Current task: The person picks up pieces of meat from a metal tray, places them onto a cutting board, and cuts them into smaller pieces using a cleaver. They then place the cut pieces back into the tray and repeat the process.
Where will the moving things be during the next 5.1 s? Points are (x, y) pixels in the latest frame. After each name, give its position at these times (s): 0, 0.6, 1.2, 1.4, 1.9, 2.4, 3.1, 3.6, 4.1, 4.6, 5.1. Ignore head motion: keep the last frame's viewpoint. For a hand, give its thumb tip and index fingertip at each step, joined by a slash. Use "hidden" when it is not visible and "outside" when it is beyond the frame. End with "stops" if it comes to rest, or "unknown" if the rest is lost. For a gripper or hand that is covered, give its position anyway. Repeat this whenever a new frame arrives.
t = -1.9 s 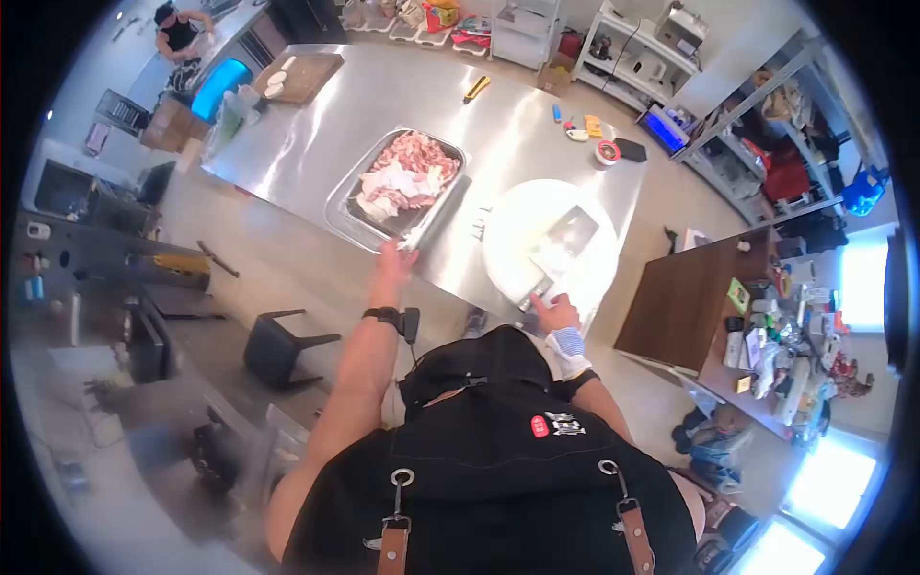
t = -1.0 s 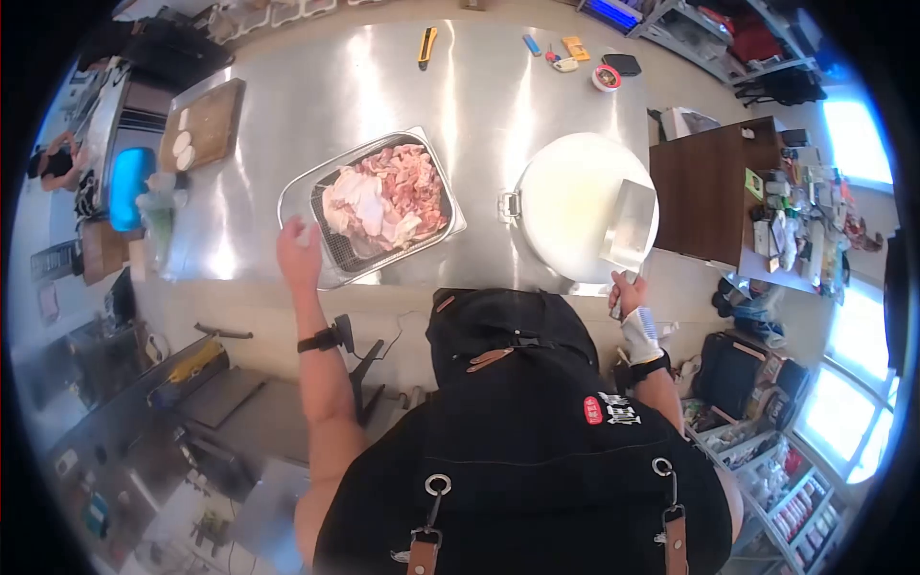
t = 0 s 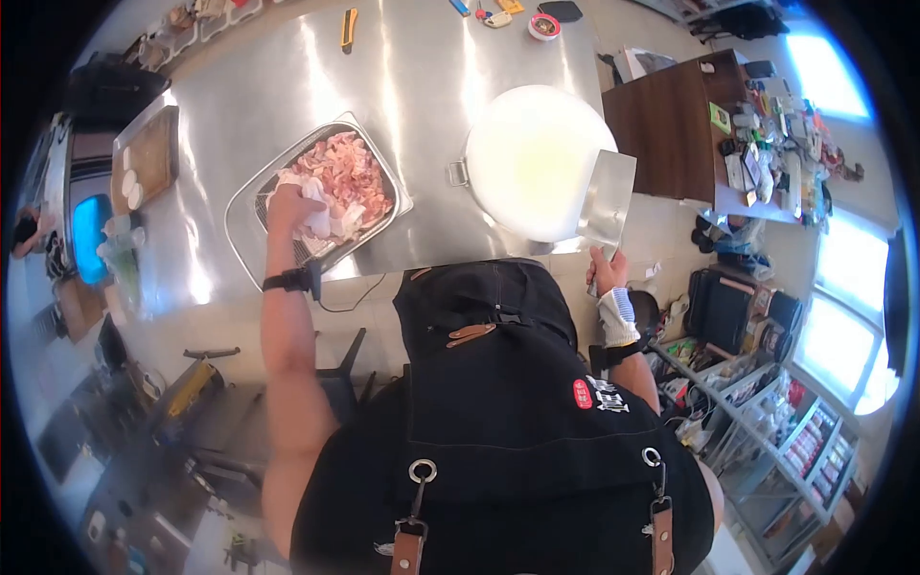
steel cleaver: (607, 201) (601, 185) (621, 170) (617, 173) (578, 177) (560, 156) (563, 164) (570, 185) (543, 184) (544, 183) (559, 165)
piece of raw meat with pale skin: (302, 196) (283, 212) (504, 160) (510, 169) (530, 165) (530, 170) (511, 182) (502, 173) (503, 174) (499, 169) (505, 162)
left hand: (319, 210)/(305, 202) (327, 197)/(314, 197) (570, 156)/(562, 152) (537, 177)/(531, 184) (558, 175)/(558, 166) (558, 174)/(556, 163) (549, 186)/(535, 181) (534, 187)/(527, 172) (534, 183)/(526, 172) (531, 188)/(525, 174) (536, 181)/(516, 170)
right hand: (592, 246)/(596, 255) (619, 233)/(620, 227) (636, 221)/(635, 218) (634, 226)/(638, 221) (607, 221)/(616, 223) (588, 196)/(597, 201) (592, 202)/(599, 207) (602, 227)/(609, 227) (565, 208)/(574, 206) (575, 214)/(583, 214) (590, 205)/(596, 208)

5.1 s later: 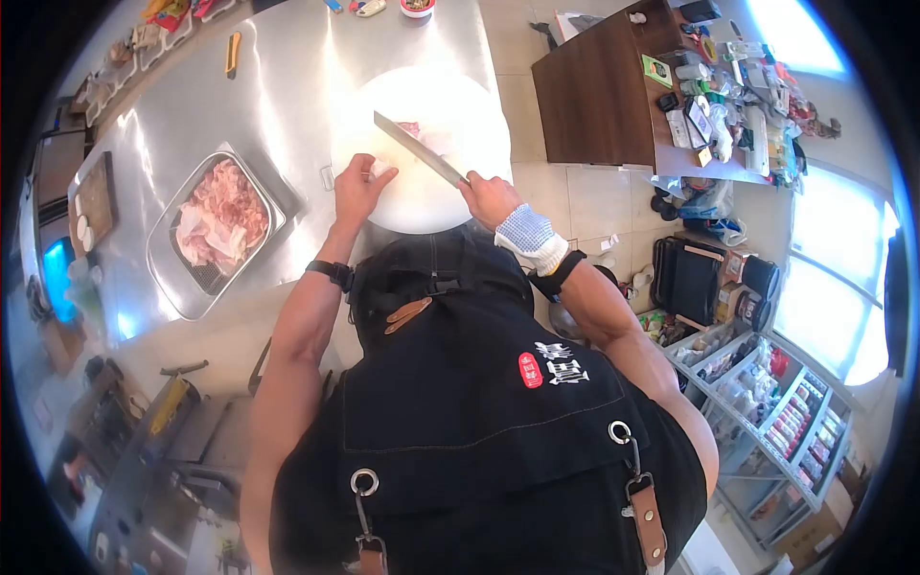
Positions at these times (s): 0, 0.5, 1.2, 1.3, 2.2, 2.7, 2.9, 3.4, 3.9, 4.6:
steel cleaver: (418, 149) (408, 181) (393, 173) (415, 178) (456, 149) (428, 158) (418, 152) (406, 141) (463, 133) (500, 147)
piece of raw meat with pale skin: (401, 151) (412, 138) (408, 139) (409, 137) (412, 141) (410, 140) (406, 138) (409, 139) (421, 139) (444, 144)
left hand: (395, 172)/(376, 164) (386, 181)/(377, 170) (380, 180)/(375, 170) (384, 182)/(378, 175) (411, 143)/(400, 132) (401, 152)/(398, 142) (400, 149)/(398, 140) (396, 150)/(391, 140) (413, 144)/(409, 128) (437, 154)/(450, 135)
right hand: (459, 187)/(471, 189) (454, 209)/(470, 207) (437, 196)/(452, 197) (459, 203)/(472, 203) (487, 196)/(496, 203) (465, 191)/(480, 192) (454, 183)/(469, 184) (432, 169)/(447, 173) (491, 184)/(499, 192) (518, 195)/(523, 204)

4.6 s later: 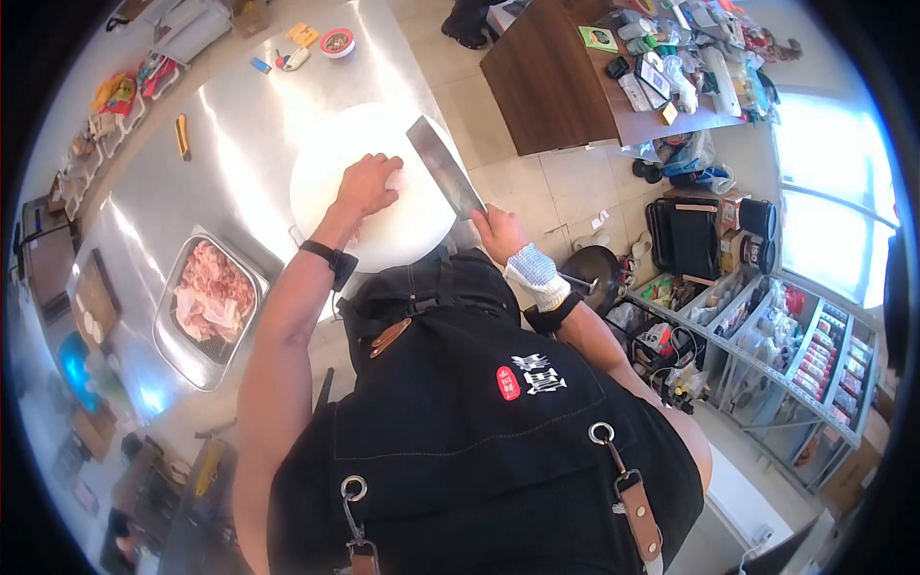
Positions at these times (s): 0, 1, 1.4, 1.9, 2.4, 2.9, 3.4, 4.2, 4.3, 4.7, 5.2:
steel cleaver: (446, 170) (391, 189) (378, 183) (375, 175) (383, 173) (383, 195) (331, 171) (437, 169) (434, 172) (384, 185) (372, 176)
piece of raw meat with pale skin: (392, 180) (375, 184) (373, 181) (373, 183) (364, 184) (365, 182) (362, 188) (380, 179) (375, 180) (366, 182) (366, 178)
left hand: (389, 191)/(396, 169) (371, 189)/(368, 178) (370, 184)/(366, 173) (373, 195)/(371, 181) (368, 191)/(356, 193) (361, 199)/(358, 190) (361, 198)/(356, 189) (378, 186)/(378, 174) (375, 186)/(369, 176) (367, 188)/(359, 179) (359, 182)/(357, 174)
right hand: (474, 213)/(483, 219) (434, 224)/(448, 225) (416, 215)/(431, 213) (415, 205)/(428, 206) (422, 205)/(437, 209) (429, 221)/(446, 219) (371, 192)/(379, 183) (467, 210)/(478, 218) (464, 213)/(477, 220) (428, 214)/(444, 213) (416, 200)/(432, 200)

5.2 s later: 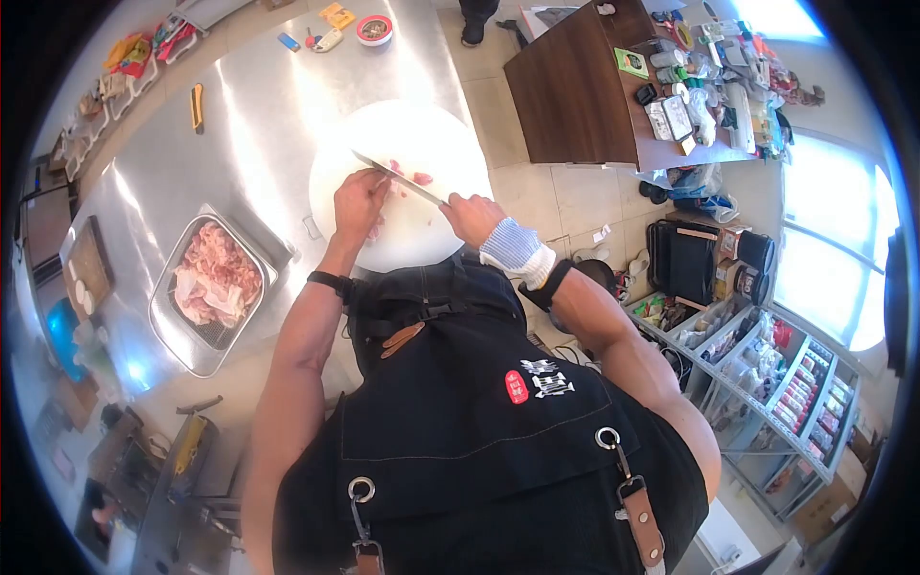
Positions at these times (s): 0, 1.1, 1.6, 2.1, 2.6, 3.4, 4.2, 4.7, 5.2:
steel cleaver: (400, 178) (442, 180) (406, 198) (376, 190) (215, 305) (320, 236) (360, 232) (427, 211) (463, 182)
piece of raw meat with pale skin: (391, 177) (393, 202) (381, 211) (351, 213) (211, 319) (206, 342) stops
left hand: (386, 182)/(384, 173) (380, 222)/(381, 191) (398, 227)/(368, 198) (379, 227)/(337, 199) (224, 328)/(197, 317) (193, 302)/(174, 287) (180, 292)/(177, 287) (195, 288)/(189, 286) (175, 300)/(170, 301)
right hand: (442, 209)/(457, 210) (471, 215)/(483, 230) (438, 225)/(452, 236) (420, 221)/(436, 234) (257, 321)/(267, 308) (352, 284)/(369, 277) (390, 282)/(404, 283) (452, 260)/(460, 264) (495, 227)/(498, 230)

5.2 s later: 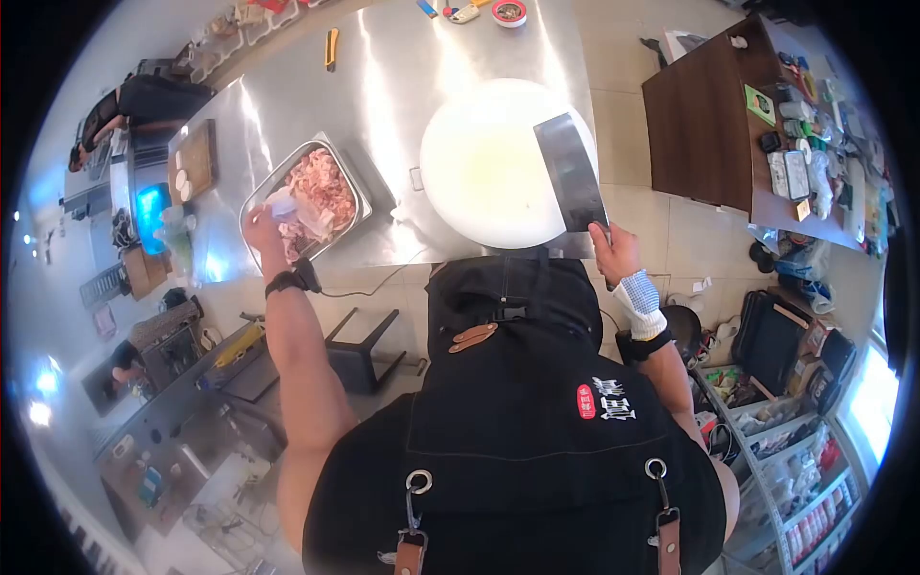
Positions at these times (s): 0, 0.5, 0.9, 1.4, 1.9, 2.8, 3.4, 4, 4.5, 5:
steel cleaver: (571, 172) (552, 166) (572, 164) (532, 184) (522, 171) (499, 172) (491, 160) (578, 177) (556, 178) (540, 166)
piece of raw meat with pale skin: (280, 206) (295, 190) (492, 165) (493, 171) (495, 174) (498, 162) (499, 164) (510, 159) (507, 168) (517, 163)
left hand: (268, 206)/(263, 205) (288, 191)/(290, 186) (473, 152)/(480, 148) (489, 178)/(484, 152) (488, 178)/(489, 167) (486, 173)/(486, 165) (483, 173)/(483, 167) (513, 157)/(512, 138) (505, 152)/(498, 145) (523, 161)/(519, 148)
right hand: (591, 226)/(594, 231) (582, 219)/(591, 226) (584, 223)/(589, 233) (563, 230)/(577, 235) (553, 219)/(567, 226) (530, 220)/(545, 226) (521, 202)/(534, 208) (587, 233)/(595, 244) (578, 231)/(589, 238) (569, 214)/(581, 220)

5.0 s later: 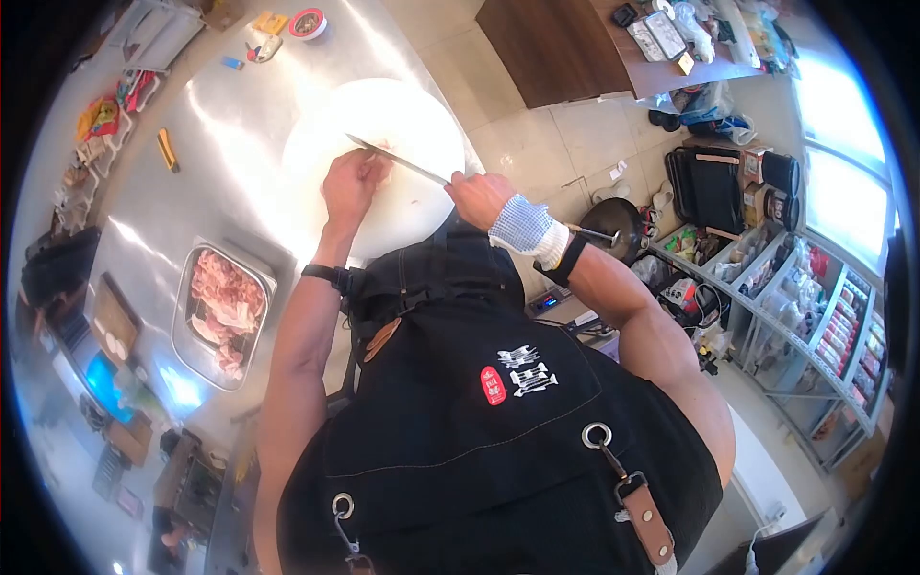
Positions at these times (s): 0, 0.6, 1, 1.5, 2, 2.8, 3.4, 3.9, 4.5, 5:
steel cleaver: (398, 160) (396, 160) (427, 133) (388, 176) (323, 139) (383, 142) (411, 144) (375, 169) (371, 171) (366, 161)
piece of raw meat with pale skin: (377, 168) (381, 191) (361, 166) (362, 182) (361, 181) (364, 172) (369, 161) (364, 164) stops
left hand: (380, 164)/(372, 152) (385, 191)/(374, 183) (366, 165)/(352, 154) (368, 175)/(357, 167) (363, 170)/(355, 164) (367, 167)/(351, 177) (362, 173)/(355, 150) (356, 173)/(346, 160) (347, 180)/(342, 169) (349, 166)/(345, 157)
right hand: (448, 190)/(464, 188) (443, 187)/(454, 186) (467, 175)/(481, 177) (434, 209)/(452, 210) (364, 166)/(385, 167) (424, 178)/(439, 178) (452, 186)/(469, 189) (423, 200)/(442, 200) (423, 202)/(442, 200) (413, 190)/(432, 190)

